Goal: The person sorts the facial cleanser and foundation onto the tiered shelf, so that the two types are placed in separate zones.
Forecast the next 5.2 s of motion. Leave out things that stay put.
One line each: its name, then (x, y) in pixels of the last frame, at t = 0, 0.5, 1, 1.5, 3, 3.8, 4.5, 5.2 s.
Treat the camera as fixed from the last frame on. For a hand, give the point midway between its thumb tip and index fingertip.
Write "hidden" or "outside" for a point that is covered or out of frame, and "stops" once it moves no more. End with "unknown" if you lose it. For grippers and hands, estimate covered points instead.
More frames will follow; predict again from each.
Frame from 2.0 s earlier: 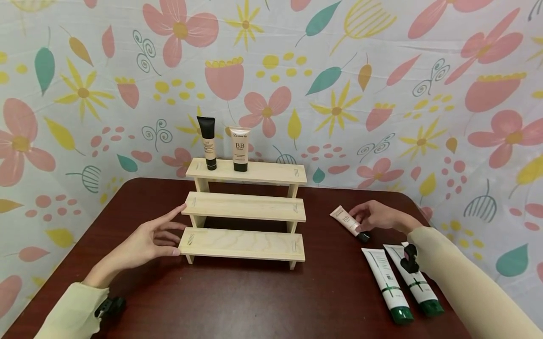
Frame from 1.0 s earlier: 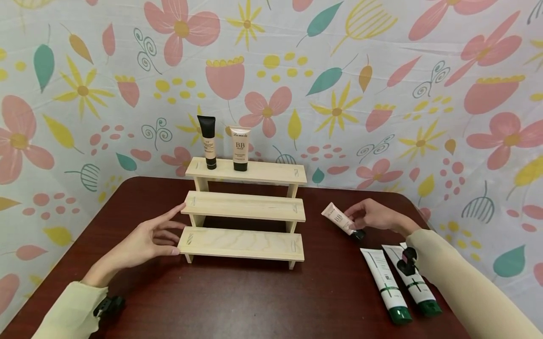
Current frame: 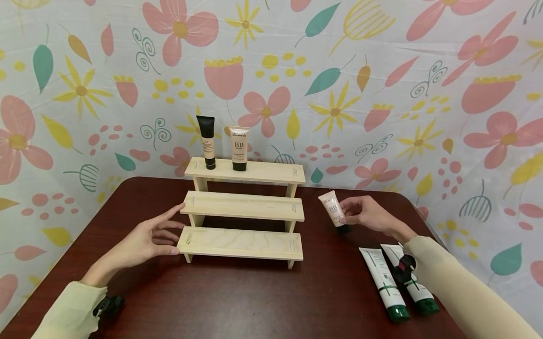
pink BB cream tube with black cap: (334, 211) (332, 204) (328, 195) (326, 181) (276, 149) stops
right hand: (347, 216) (345, 208) (339, 200) (335, 186) (286, 154) (284, 154) (283, 155) (308, 171)

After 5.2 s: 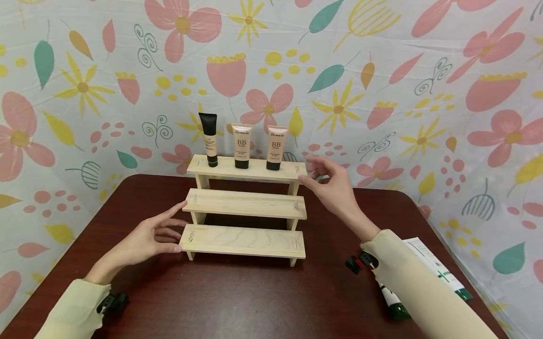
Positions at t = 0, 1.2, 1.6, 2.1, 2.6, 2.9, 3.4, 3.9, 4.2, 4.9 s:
white cleanser tube with green cap: (389, 297) (389, 297) (389, 297) (389, 297) (387, 281) (386, 281) (382, 279) (375, 275) stops
right hand: (311, 169) (378, 245) (391, 257) (398, 268) (398, 272) (396, 273) (389, 271) (383, 270) stops

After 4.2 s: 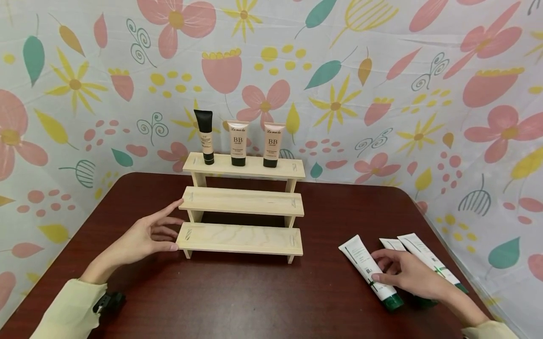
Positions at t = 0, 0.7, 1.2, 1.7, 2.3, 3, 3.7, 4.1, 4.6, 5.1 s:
white cleanser tube with green cap: (371, 273) (367, 273) (367, 274) (361, 267) (355, 232) (338, 207) (286, 192) (264, 185) (238, 175) (223, 169)
right hand: (380, 266) (378, 267) (376, 273) (372, 267) (366, 233) (345, 213) (294, 199) (272, 193) (247, 183) (233, 175)

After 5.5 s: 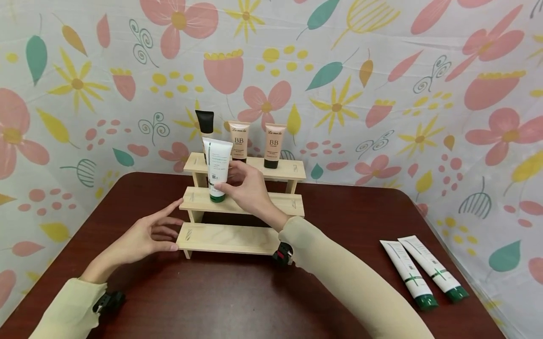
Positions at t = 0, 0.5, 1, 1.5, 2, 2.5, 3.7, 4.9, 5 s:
white cleanser tube with green cap: (217, 169) (208, 172) stops
right hand: (227, 176) (218, 177) (217, 177) (216, 178) (221, 178) (243, 184) (375, 239) (419, 271) (418, 270)

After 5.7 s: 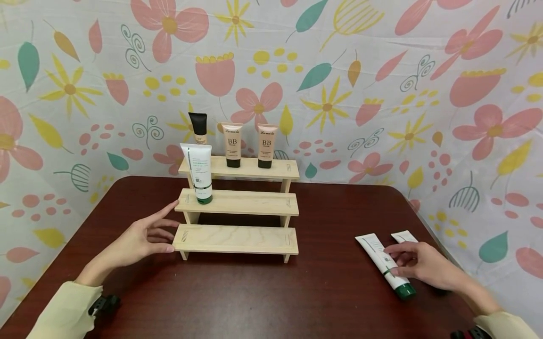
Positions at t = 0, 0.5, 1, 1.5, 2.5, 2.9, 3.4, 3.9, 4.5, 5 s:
white cleanser tube with green cap: (385, 266) (382, 266) (378, 264) (376, 264) (367, 263) (357, 255) (346, 242) (332, 233) (313, 218) (298, 208)
right hand: (395, 261) (398, 260) (393, 259) (389, 259) (380, 265) (371, 256) (361, 245) (347, 237) (325, 225) (310, 215)

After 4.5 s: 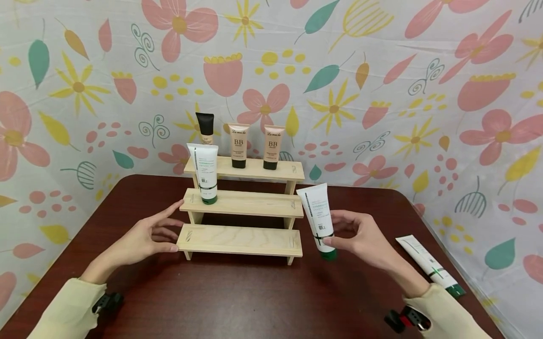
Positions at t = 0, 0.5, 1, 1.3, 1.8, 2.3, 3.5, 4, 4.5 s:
white cleanser tube with green cap: (320, 221) (305, 211) (288, 193) (274, 184) (258, 177) (247, 174) stops
right hand: (330, 228) (316, 218) (298, 200) (283, 191) (265, 186) (256, 182) stops

